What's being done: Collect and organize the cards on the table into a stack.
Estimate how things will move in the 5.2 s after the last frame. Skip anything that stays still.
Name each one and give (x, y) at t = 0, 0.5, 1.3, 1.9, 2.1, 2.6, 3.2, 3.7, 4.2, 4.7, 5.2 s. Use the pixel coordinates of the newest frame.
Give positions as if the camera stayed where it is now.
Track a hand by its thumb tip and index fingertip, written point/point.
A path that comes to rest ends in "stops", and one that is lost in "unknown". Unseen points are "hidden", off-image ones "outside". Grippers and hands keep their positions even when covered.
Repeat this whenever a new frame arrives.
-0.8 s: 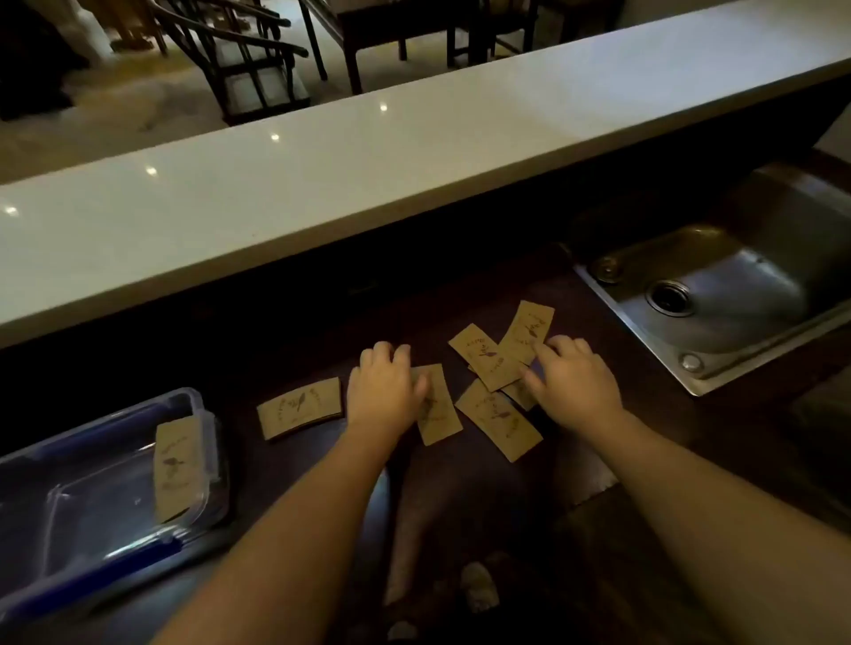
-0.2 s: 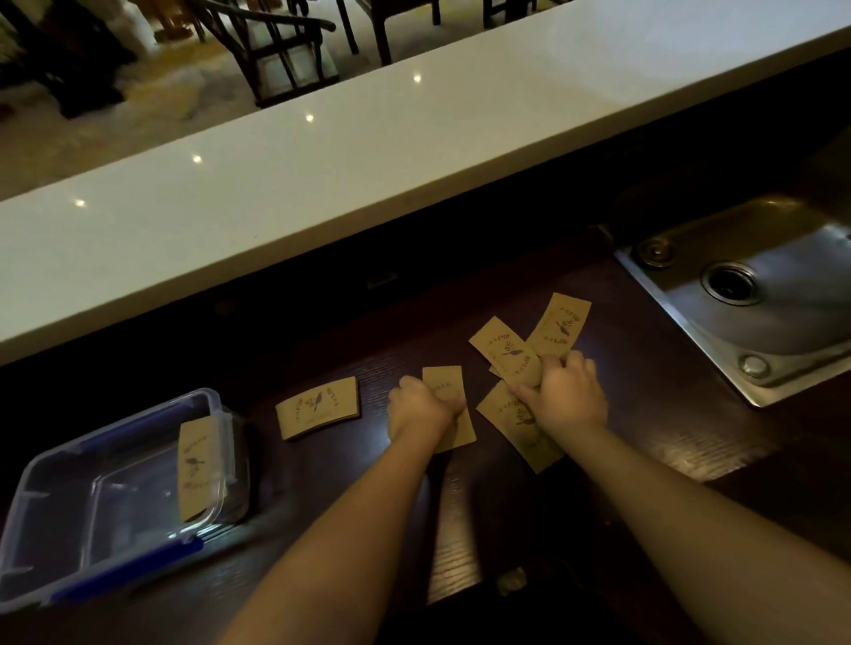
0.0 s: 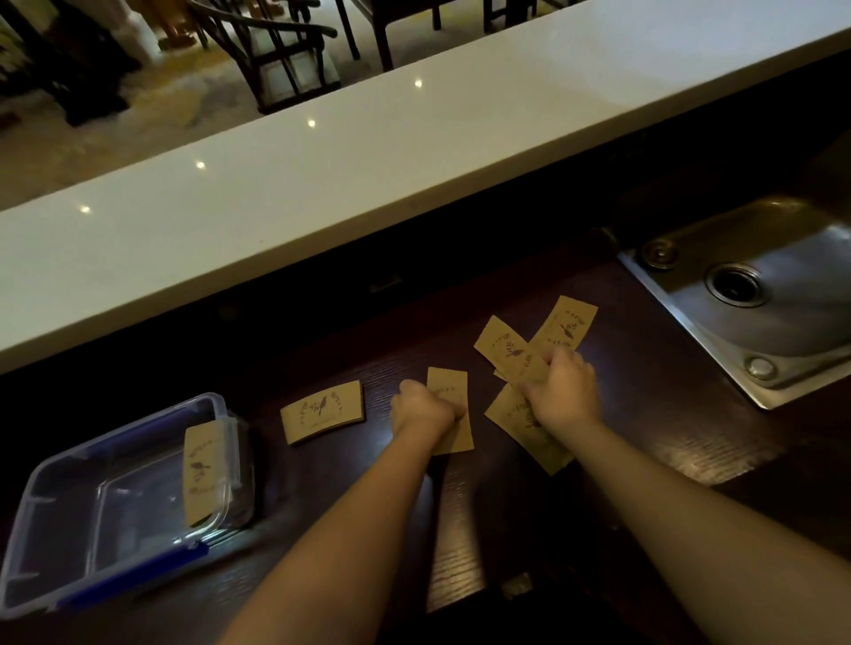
brown printed card stack: (451, 410) (449, 424) (478, 448) (459, 433) (470, 423) (494, 436) (484, 434) (482, 439) (456, 463) (428, 448) (437, 474)
brown printed card: (509, 351) (489, 405) hidden hidden hidden hidden hidden hidden hidden hidden hidden
brown printed card: (564, 330) (564, 330) (559, 334) (594, 351) (551, 379) hidden hidden hidden hidden hidden hidden
brown printed card: (547, 399) (547, 399) (547, 399) (547, 399) (547, 399) (547, 399) (558, 375) (555, 448) hidden hidden hidden
brown printed card: (528, 428) (528, 428) (528, 428) (528, 428) (528, 428) (528, 428) (528, 428) (528, 428) (528, 428) (521, 428) (436, 462)
left hand: (465, 408)/(420, 396) (439, 409)/(467, 403) (479, 442)/(493, 421) (455, 425)/(467, 412) (463, 411)/(474, 402) (493, 408)/(523, 404) (477, 407)/(485, 404) (474, 402)/(498, 405) (460, 437)/(470, 427) (421, 419)/(429, 413) (424, 439)/(448, 430)
right hand: (523, 377)/(542, 358) (494, 373)/(483, 344) (573, 351)/(552, 310) (582, 333)/(594, 339) (550, 348)/(548, 367) (487, 404)/(509, 417) (552, 381)/(560, 375) (524, 387)/(499, 363) (509, 372)/(516, 368) (530, 424)/(530, 423) (435, 430)/(406, 375)

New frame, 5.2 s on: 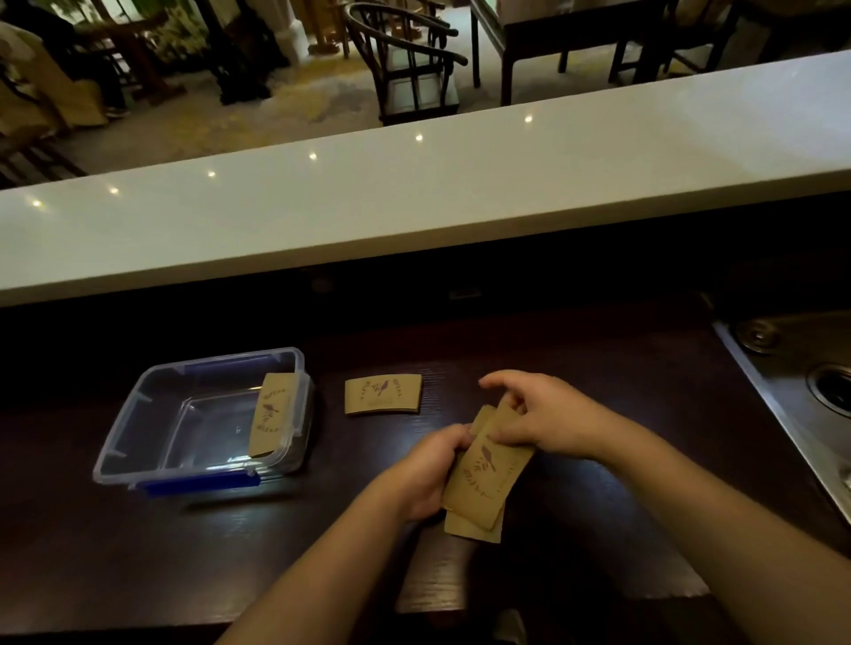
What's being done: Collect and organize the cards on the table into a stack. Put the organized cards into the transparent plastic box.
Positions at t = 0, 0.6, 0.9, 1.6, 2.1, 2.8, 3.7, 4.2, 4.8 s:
brown printed card stack: (484, 479) (433, 446) (386, 396) (382, 402) (401, 391) (421, 422) (364, 427) (178, 389) (235, 423)
left hand: (476, 444)/(501, 442) (422, 457)/(420, 438) (362, 404)/(364, 392) (366, 386)/(356, 387) (387, 408)/(364, 365) (404, 441)/(401, 403) (348, 440)/(360, 423) (175, 395)/(182, 389) (229, 423)/(234, 423)
right hand: (490, 438)/(474, 379) (444, 433)/(452, 399) (400, 394)/(409, 381) (389, 400)/(419, 371) (421, 411)/(429, 363) (437, 439)/(451, 392) (375, 410)/(368, 347) (284, 374)/(310, 350) (285, 405)/(296, 390)

